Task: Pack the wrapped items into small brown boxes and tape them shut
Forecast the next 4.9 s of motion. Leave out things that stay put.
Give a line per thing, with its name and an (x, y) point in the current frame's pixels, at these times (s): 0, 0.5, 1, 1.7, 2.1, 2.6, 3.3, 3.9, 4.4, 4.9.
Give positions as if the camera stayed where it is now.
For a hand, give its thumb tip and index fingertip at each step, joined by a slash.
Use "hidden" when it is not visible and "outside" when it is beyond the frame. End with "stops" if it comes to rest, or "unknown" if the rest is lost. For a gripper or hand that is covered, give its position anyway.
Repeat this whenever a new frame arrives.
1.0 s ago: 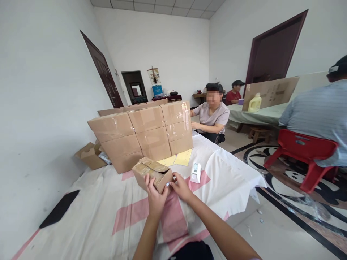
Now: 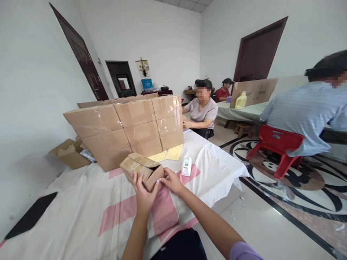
small brown box with folded flaps: (142, 171) (142, 172) (142, 171) (143, 171) (157, 163) (205, 142) (204, 143) (201, 143) (201, 143) hidden
left hand: (157, 182)/(142, 173) (157, 182)/(142, 174) (159, 182)/(142, 174) (158, 183)/(143, 173) (168, 178)/(155, 167) (209, 156)/(202, 143) (210, 152)/(205, 144) (206, 154)/(200, 144) (89, 189)/(93, 192) (63, 175)/(48, 174)
right hand: (158, 179)/(160, 173) (159, 180)/(159, 175) (159, 181)/(159, 176) (159, 182)/(161, 179) (170, 177)/(172, 173) (215, 156)/(216, 150) (216, 160)/(221, 157) (217, 160)/(216, 161) (174, 160)/(174, 165) (71, 172)/(66, 169)

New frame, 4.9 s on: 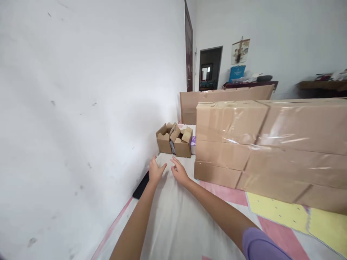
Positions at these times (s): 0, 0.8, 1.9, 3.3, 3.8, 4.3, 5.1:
open brown box with notched flaps: (165, 139) (165, 139) (164, 137) (214, 205) (237, 217) (244, 217) (247, 219)
silver-white wrapped pouch: (172, 147) (172, 144) (171, 146) (248, 253) outside outside outside
right hand: (172, 167)/(169, 160) (171, 150)/(172, 143) (171, 150)/(173, 143) outside outside outside outside

